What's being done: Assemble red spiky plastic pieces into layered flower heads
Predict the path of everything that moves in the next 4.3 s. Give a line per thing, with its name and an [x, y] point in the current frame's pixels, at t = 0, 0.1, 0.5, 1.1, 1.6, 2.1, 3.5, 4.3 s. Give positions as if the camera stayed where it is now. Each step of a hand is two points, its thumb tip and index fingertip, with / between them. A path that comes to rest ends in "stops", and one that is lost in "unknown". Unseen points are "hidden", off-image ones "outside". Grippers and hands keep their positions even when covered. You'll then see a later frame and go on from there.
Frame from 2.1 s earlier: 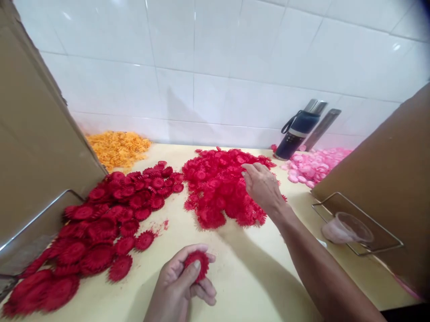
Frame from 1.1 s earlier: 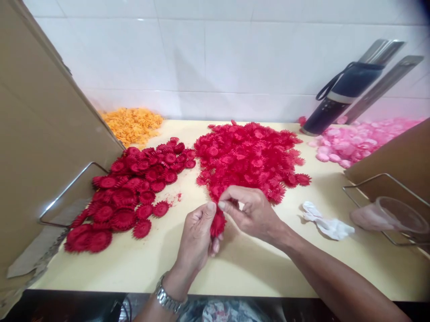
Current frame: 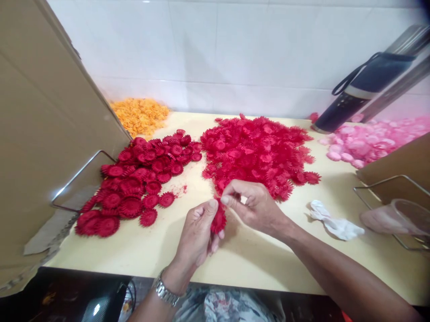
left hand: [218, 199]/[221, 221] [217, 200]/[219, 221] [223, 210]/[219, 222] [222, 206]/[224, 226] [241, 231]/[247, 226] [242, 232]/[247, 233] [227, 198]/[227, 218] [228, 204]/[226, 218]
right hand: [225, 194]/[228, 203] [246, 165]/[243, 173] [248, 166]/[241, 163] [228, 201]/[231, 211] [254, 182]/[250, 176] [250, 186]/[250, 184] [226, 211]/[231, 216] [229, 206]/[227, 207]

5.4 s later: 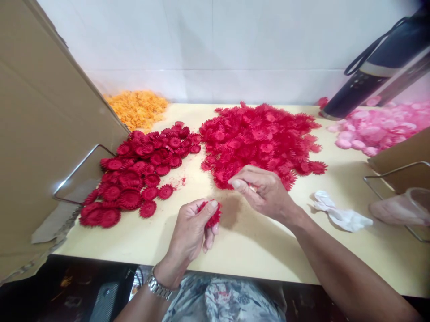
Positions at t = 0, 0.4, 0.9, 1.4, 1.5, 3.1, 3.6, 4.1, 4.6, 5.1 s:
stack of red spiky flower pieces: [210, 214] [222, 216] [213, 211] [218, 213] [222, 217] [215, 208] [213, 210] [212, 211] [219, 206] [219, 209]
left hand: [219, 200]/[216, 217] [224, 200]/[224, 220] [223, 203]/[218, 219] [221, 194]/[223, 216] [220, 195]/[226, 218] [218, 194]/[221, 210] unknown
right hand: [234, 183]/[230, 190] [224, 198]/[234, 208] [247, 169]/[244, 163] [218, 208]/[221, 210] [220, 204]/[226, 213] [233, 177]/[232, 157] [240, 157]/[238, 140] [247, 156]/[243, 152] [210, 211]/[213, 209] [219, 201]/[208, 200]

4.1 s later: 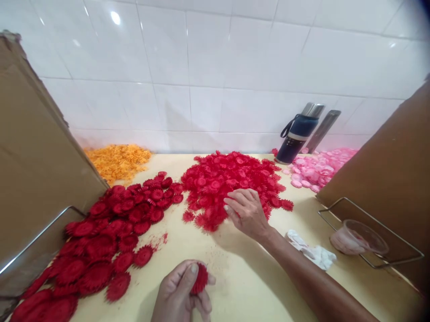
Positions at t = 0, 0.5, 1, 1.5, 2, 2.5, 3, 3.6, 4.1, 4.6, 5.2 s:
stack of red spiky flower pieces: [199, 277] [206, 268] [206, 273] [203, 274] [205, 276] [203, 279] [207, 279] [210, 281] [209, 282] [203, 285] [203, 289]
left hand: [202, 262]/[206, 276] [204, 262]/[214, 271] [207, 267]/[213, 271] [204, 269]/[209, 268] [209, 274]/[216, 275] [206, 276]/[211, 268] [211, 275]/[218, 272] [212, 281]/[222, 286] [215, 285]/[225, 286] [204, 286]/[210, 280] [205, 266]/[206, 294]
right hand: [227, 207]/[224, 203] [197, 277]/[200, 273] [205, 261]/[195, 263] [226, 214]/[222, 203] [213, 259]/[208, 274] [210, 264]/[207, 247] [207, 266]/[206, 276] [207, 276]/[213, 283] [208, 268]/[213, 284] [233, 222]/[225, 219] [223, 242]/[216, 242]

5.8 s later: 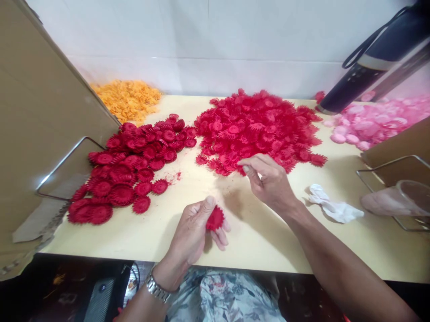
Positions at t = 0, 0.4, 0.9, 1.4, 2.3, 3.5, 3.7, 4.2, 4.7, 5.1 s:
stack of red spiky flower pieces: [214, 218] [213, 212] [215, 220] [210, 214] [214, 213] [212, 211] [213, 212] [214, 220] [204, 210] [210, 207]
red spiky flower piece: hidden hidden hidden hidden hidden hidden hidden hidden [241, 172] [227, 198]
left hand: [219, 195]/[224, 221] [224, 205]/[222, 215] [217, 195]/[220, 222] [220, 207]/[221, 210] [221, 205]/[221, 215] [220, 206]/[217, 220] [218, 201]/[218, 217] [222, 208]/[222, 224] [212, 196]/[209, 213] [214, 191]/[215, 208]
right hand: [244, 168]/[237, 171] [239, 172]/[233, 171] [217, 209]/[218, 212] [245, 166]/[243, 164] [245, 168]/[245, 170] [239, 175]/[235, 177] [221, 203]/[221, 205] [240, 176]/[244, 188] [246, 167]/[251, 184] [228, 190]/[228, 194]

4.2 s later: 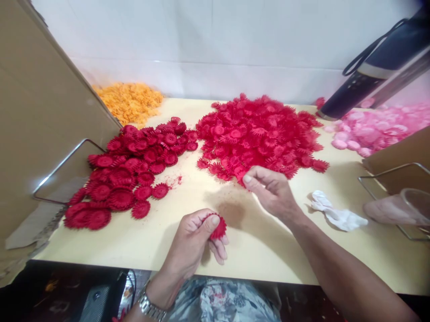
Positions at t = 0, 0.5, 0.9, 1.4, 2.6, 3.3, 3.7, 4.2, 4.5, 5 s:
stack of red spiky flower pieces: [216, 227] [206, 216] [213, 213] [198, 204] [193, 222] [202, 228] [200, 222] [200, 238] [201, 228] [207, 224]
red spiky flower piece: hidden [245, 177] [230, 205] [233, 224] hidden hidden hidden hidden hidden hidden
left hand: [225, 214]/[225, 232] [215, 202]/[211, 219] [217, 197]/[217, 214] [207, 197]/[205, 204] [199, 212]/[199, 225] [213, 225]/[211, 234] [208, 216]/[209, 226] [203, 211]/[205, 236] [208, 218]/[213, 226] [211, 219]/[220, 223]
right hand: [243, 181]/[247, 193] [250, 173]/[255, 190] [232, 196]/[232, 200] [230, 212]/[231, 212] [218, 206]/[212, 208] [238, 172]/[233, 181] [229, 189]/[222, 189] [200, 228]/[208, 231] [244, 165]/[243, 169] [204, 215]/[207, 220]

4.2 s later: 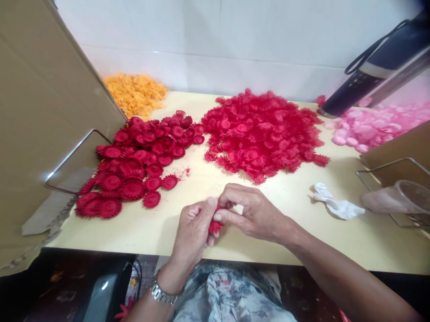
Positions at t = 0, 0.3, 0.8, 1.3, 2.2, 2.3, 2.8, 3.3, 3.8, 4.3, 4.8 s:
stack of red spiky flower pieces: [215, 224] [215, 215] [221, 211] [215, 208] [218, 206] [219, 206] [219, 204] [218, 206] [219, 210] [219, 208] [212, 209]
left hand: [218, 198]/[218, 222] [222, 205]/[226, 213] [225, 206]/[234, 209] [221, 205]/[226, 205] [220, 207]/[223, 203] [221, 208]/[220, 206] [221, 207]/[217, 203] [221, 204]/[221, 213] [217, 205]/[220, 215] [216, 207]/[221, 216] [211, 200]/[210, 214]
right hand: [216, 214]/[223, 217] [254, 156]/[252, 161] [217, 203]/[220, 208] [253, 153]/[240, 150] [220, 203]/[213, 200] [219, 204]/[215, 204] [221, 198]/[221, 204] [220, 196]/[227, 211] [221, 203]/[223, 209] [225, 204]/[221, 210] [258, 145]/[255, 152]

